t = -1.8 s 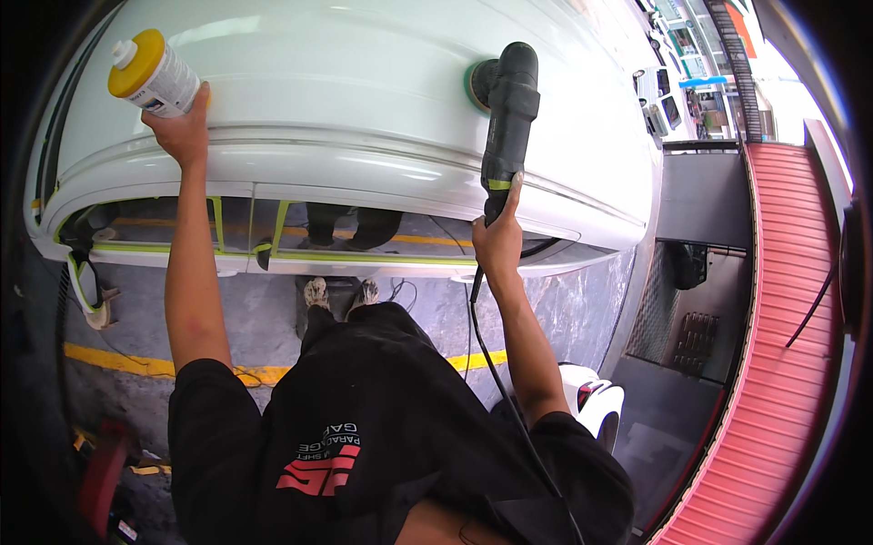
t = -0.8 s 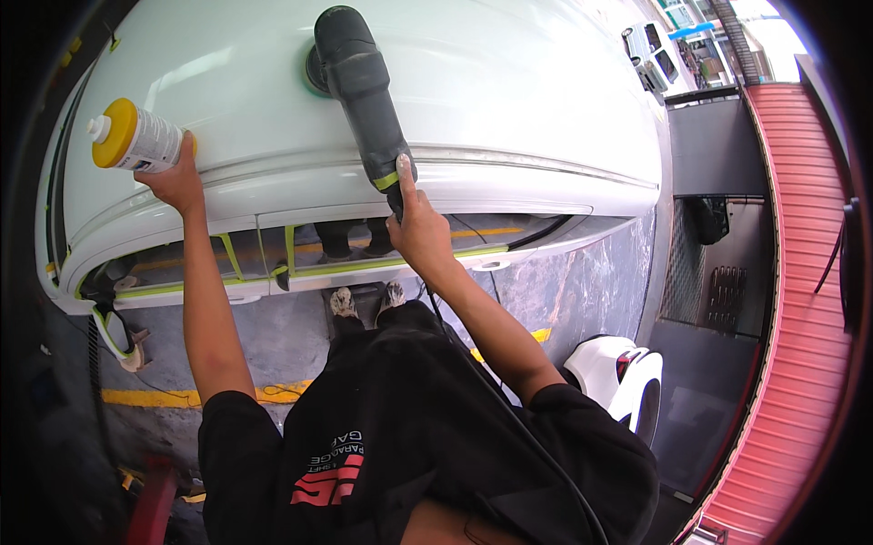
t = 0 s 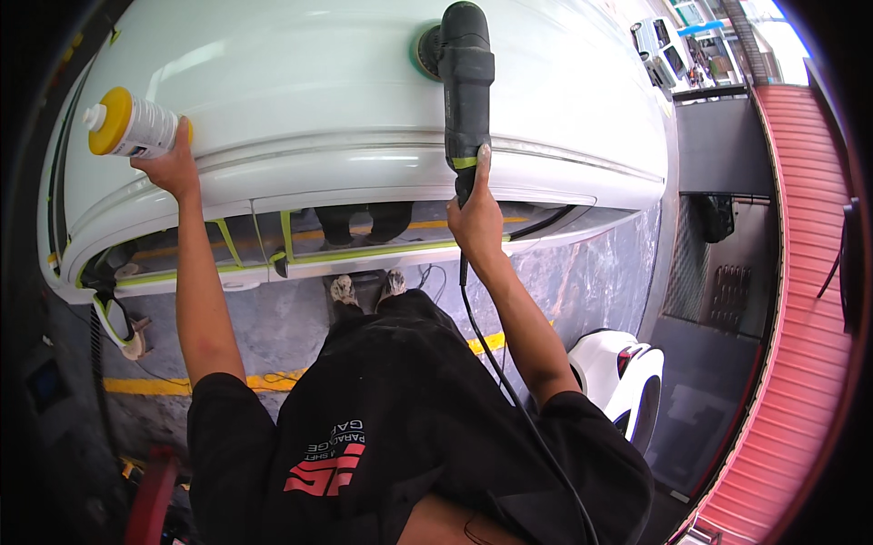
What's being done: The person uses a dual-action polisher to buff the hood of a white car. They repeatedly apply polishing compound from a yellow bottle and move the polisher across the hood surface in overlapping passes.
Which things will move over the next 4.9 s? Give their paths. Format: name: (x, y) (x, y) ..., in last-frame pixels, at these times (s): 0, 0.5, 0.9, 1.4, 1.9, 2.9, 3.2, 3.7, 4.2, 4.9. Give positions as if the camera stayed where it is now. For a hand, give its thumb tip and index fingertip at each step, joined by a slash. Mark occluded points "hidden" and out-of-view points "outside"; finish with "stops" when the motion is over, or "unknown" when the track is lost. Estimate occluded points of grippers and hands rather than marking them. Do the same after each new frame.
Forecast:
black dual-action polisher: (465, 84) (404, 79) (388, 76) (470, 84) (444, 64) (251, 39) (214, 24) (245, 1) (509, 90) (532, 145)
right hand: (457, 202)/(492, 149) (418, 208)/(443, 146) (411, 212)/(429, 146) (464, 204)/(502, 151) (456, 181)/(490, 123) (334, 81)/(326, 34) (276, 58)/(276, 16) (293, 46)/outside (514, 181)/(546, 147) (512, 238)/(553, 207)

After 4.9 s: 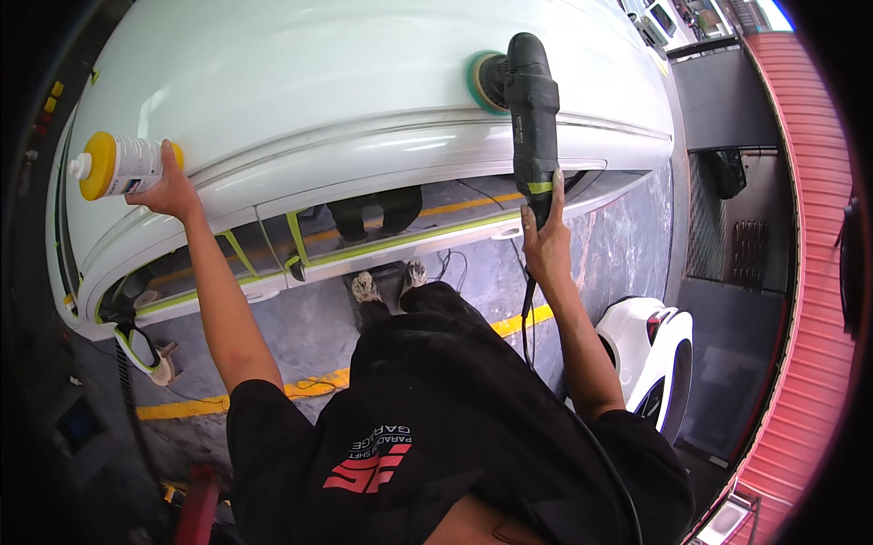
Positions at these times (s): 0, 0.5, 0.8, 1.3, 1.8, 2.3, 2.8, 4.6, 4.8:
black dual-action polisher: (532, 112) (312, 133) (400, 110) (573, 126) (561, 127) (496, 119) (561, 124) (533, 51) (449, 29)
right hand: (525, 209)/(563, 173) (390, 238)/(388, 179) (447, 223)/(465, 168) (566, 212)/(598, 186) (550, 219)/(585, 191) (511, 229)/(545, 189) (548, 205)/(583, 178) (574, 141)/(589, 103) (524, 112)/(528, 62)

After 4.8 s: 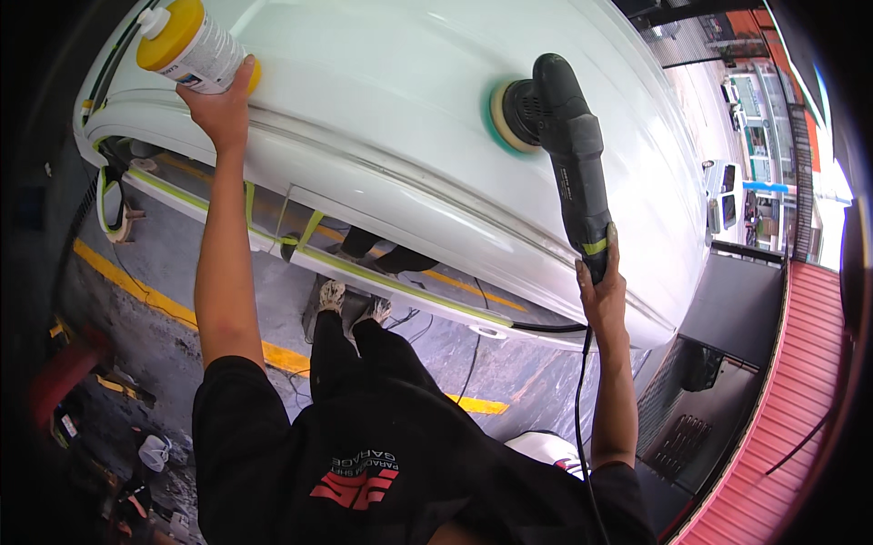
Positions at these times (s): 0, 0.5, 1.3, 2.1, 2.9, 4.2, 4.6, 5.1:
black dual-action polisher: (572, 147) (394, 35) outside (330, 4) (226, 7) (623, 223) (546, 135) (456, 79)
yellow polishing compound bottle: (198, 50) (175, 72) (177, 71) (167, 194) (215, 316) (329, 128) (314, 130) (323, 133)
left hand: (255, 57)/(192, 65) (233, 62)/(169, 88) (233, 65)/(170, 86) (221, 183)/(177, 183) (253, 321)/(213, 306) (271, 144)/(315, 83) (287, 161)/(327, 91) (480, 115)/(452, 69)
right hand: (579, 264)/(615, 225) (473, 133)/(477, 65) (298, 29)/outside (431, 71)/(420, 9) (285, 66)/(276, 11) (565, 287)/(613, 272) (490, 247)/(550, 208) (430, 197)/(477, 158)

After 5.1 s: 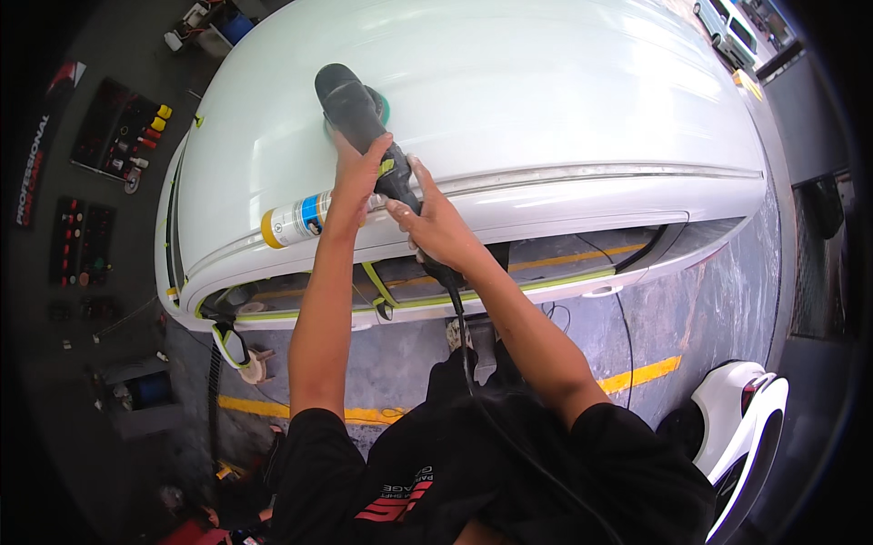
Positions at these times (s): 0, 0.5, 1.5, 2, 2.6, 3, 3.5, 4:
black dual-action polisher: (362, 125) (350, 125) (527, 98) (317, 105) (324, 81) (380, 62) (341, 71) (317, 92)
left hand: (392, 132)/(366, 118) (379, 122)/(358, 115) (561, 124)/(490, 103) (332, 96)/(283, 109) (342, 67)/(302, 71) (401, 56)/(347, 50) (361, 63)/(318, 64) (335, 84)/(298, 84)
right hand: (397, 202)/(422, 156) (400, 196)/(408, 154) (567, 198)/(576, 168) (349, 157)/(358, 122) (575, 165)/(596, 136) stops

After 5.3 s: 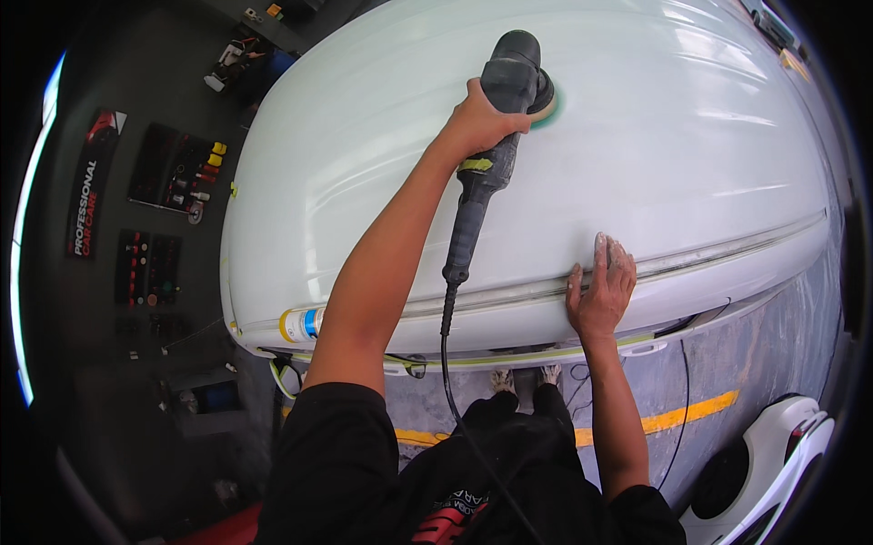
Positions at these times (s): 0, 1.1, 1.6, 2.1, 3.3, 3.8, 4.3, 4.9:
black dual-action polisher: (503, 114) (517, 110) (397, 147) (397, 141) (541, 111) (439, 146) (545, 106) (517, 109)
left hand: (522, 130)/(476, 92) (538, 126)/(488, 89) (413, 161)/(382, 137) (407, 165)/(380, 132) (564, 131)/(504, 100) (467, 172)/(427, 171) (456, 305)/(429, 283) (460, 306)/(439, 288)
right hand: (581, 268)/(601, 235) (579, 270)/(600, 236) (585, 271)/(603, 238) (581, 277)/(601, 244) (566, 233)/(604, 198) (484, 233)/(507, 183) (590, 209)/(619, 164) (562, 222)/(593, 172)

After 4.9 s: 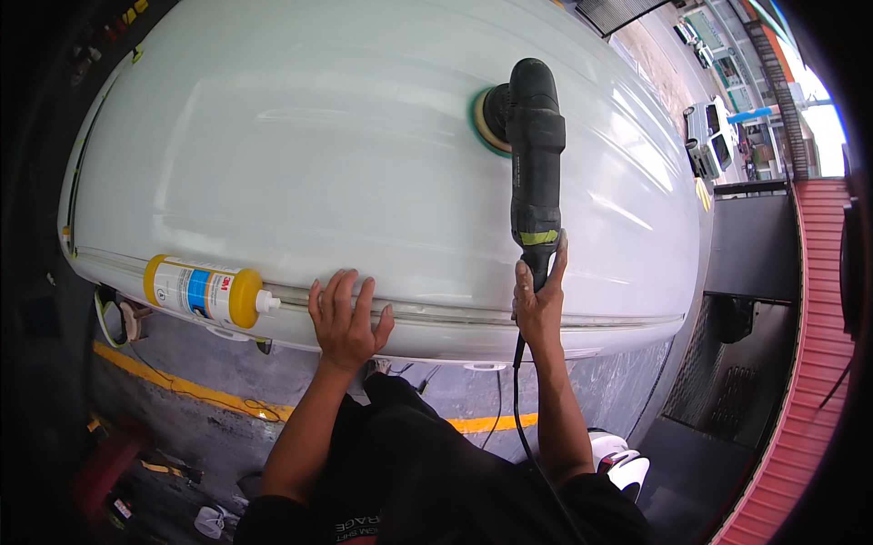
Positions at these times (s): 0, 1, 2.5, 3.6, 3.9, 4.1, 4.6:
black dual-action polisher: (533, 147) (353, 20) (435, 33) (428, 37) (385, 22) (401, 34) (571, 94)
right hand: (521, 263)/(563, 235) (364, 89)/(382, 48) (450, 147)/(459, 81) (423, 153)/(435, 85) (393, 135)/(399, 70) (420, 131)/(431, 72) (603, 165)/(619, 133)

